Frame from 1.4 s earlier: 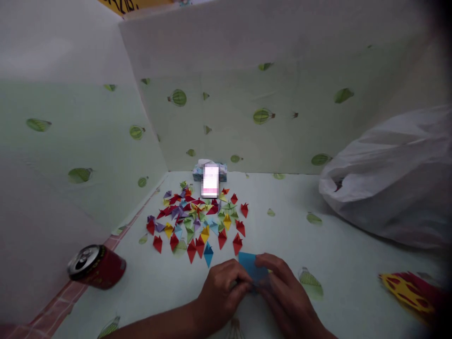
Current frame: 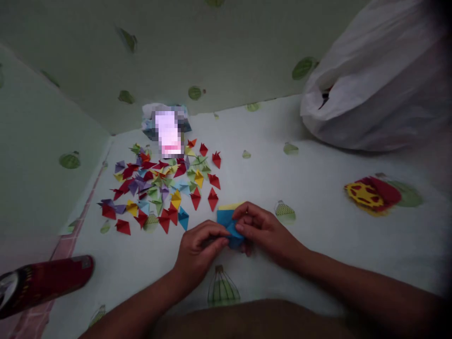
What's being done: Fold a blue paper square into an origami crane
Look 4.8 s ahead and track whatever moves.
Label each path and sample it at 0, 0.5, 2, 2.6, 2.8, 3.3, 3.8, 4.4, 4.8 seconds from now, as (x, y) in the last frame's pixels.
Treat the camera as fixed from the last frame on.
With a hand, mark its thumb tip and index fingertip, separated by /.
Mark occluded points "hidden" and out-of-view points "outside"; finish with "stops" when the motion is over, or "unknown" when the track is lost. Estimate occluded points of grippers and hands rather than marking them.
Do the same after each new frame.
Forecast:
folded blue origami paper: (235, 234) (230, 233) (233, 239) (238, 251) (237, 243) (235, 243) (234, 239) (230, 235) (230, 232)
left hand: (228, 238)/(230, 236) (222, 232)/(222, 229) (228, 244)/(223, 251) (234, 251)/(224, 262) (231, 245)/(221, 257) (231, 242)/(219, 255) (231, 239)/(223, 254) (229, 234)/(221, 249) (224, 229)/(220, 242)
right hand: (234, 226)/(238, 224) (232, 238)/(233, 233) (230, 242)/(238, 243) (233, 241)/(241, 252) (234, 232)/(240, 248) (234, 237)/(245, 255) (235, 233)/(246, 250) (229, 241)/(249, 258) (234, 230)/(247, 248)

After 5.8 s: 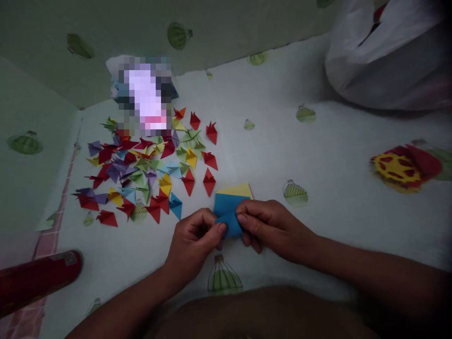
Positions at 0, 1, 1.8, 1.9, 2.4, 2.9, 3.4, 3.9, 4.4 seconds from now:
folded blue origami paper: (230, 224) (231, 232) (232, 227) (232, 228) (229, 225) (207, 213) (195, 203) (198, 214) (206, 213)
left hand: (226, 222)/(216, 237) (230, 233)/(217, 245) (225, 225)/(224, 237) (227, 226)/(224, 237) (229, 230)/(222, 239) (204, 213)/(202, 230) (191, 202)/(189, 218) (195, 215)/(191, 229) (200, 216)/(195, 229)
right hand: (234, 218)/(246, 234) (234, 223)/(244, 240) (234, 222)/(245, 235) (234, 224)/(245, 236) (233, 225)/(248, 238) (241, 229)/(246, 229) (228, 214)/(215, 181) (223, 224)/(220, 179) (228, 220)/(222, 179)

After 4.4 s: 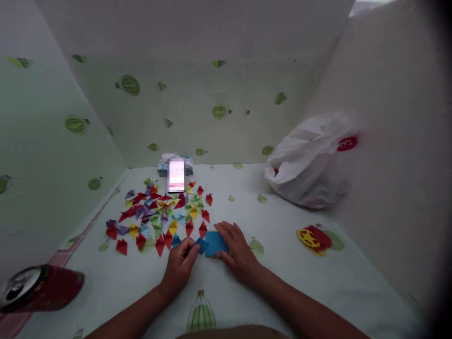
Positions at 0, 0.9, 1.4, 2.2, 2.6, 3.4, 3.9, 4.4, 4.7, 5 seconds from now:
folded blue origami paper: (202, 246) (209, 258) (211, 256) (222, 244) (223, 236) (222, 239) stops
stack of colored paper squares: (217, 244) (218, 244) (220, 246) (222, 252) stops
left hand: (199, 245)/(192, 258) (204, 257)/(200, 267) (208, 255)/(202, 264) (219, 243)/(215, 250) (224, 240)/(218, 247) (221, 241)/(215, 245) (221, 240)/(215, 235) (222, 240)/(216, 237) stops
right hand: (214, 255)/(214, 227) (222, 249)/(223, 223) (225, 251)/(219, 230) (218, 250)/(223, 252) (225, 235)/(232, 242) (222, 241)/(228, 247) (224, 241)/(225, 236) stops

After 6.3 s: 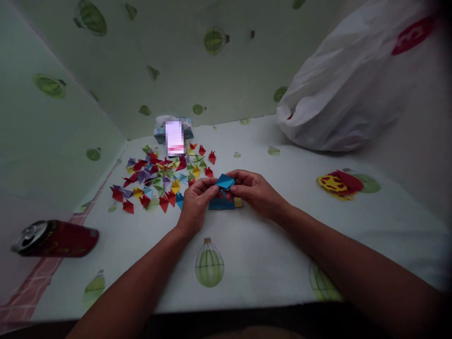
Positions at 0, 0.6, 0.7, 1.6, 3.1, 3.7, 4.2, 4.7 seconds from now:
folded blue origami paper: (225, 183) (228, 185) (228, 186) (226, 191) (224, 188) (224, 189) (224, 188) (226, 192)
left hand: (220, 187)/(218, 181) (225, 190)/(222, 185) (226, 190)/(223, 187) (224, 189)/(221, 187) (222, 189)/(215, 184) (223, 189)/(215, 185) (223, 189)/(216, 187) (227, 190)/(222, 191)
right hand: (228, 190)/(224, 180) (227, 185)/(229, 185) (227, 186)/(229, 185) (228, 187)/(231, 190) (228, 186)/(230, 184) (228, 187)/(229, 184) stops

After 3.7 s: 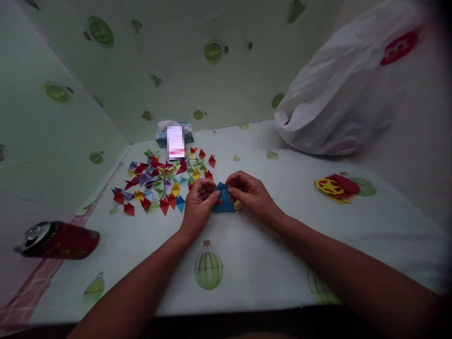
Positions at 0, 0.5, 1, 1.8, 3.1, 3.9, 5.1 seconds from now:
left hand: (223, 192)/(214, 188) (222, 192)/(216, 190) (226, 192)/(221, 194) (223, 192)/(222, 193) (221, 188)/(220, 192) (224, 191)/(222, 193) (225, 192)/(222, 196)

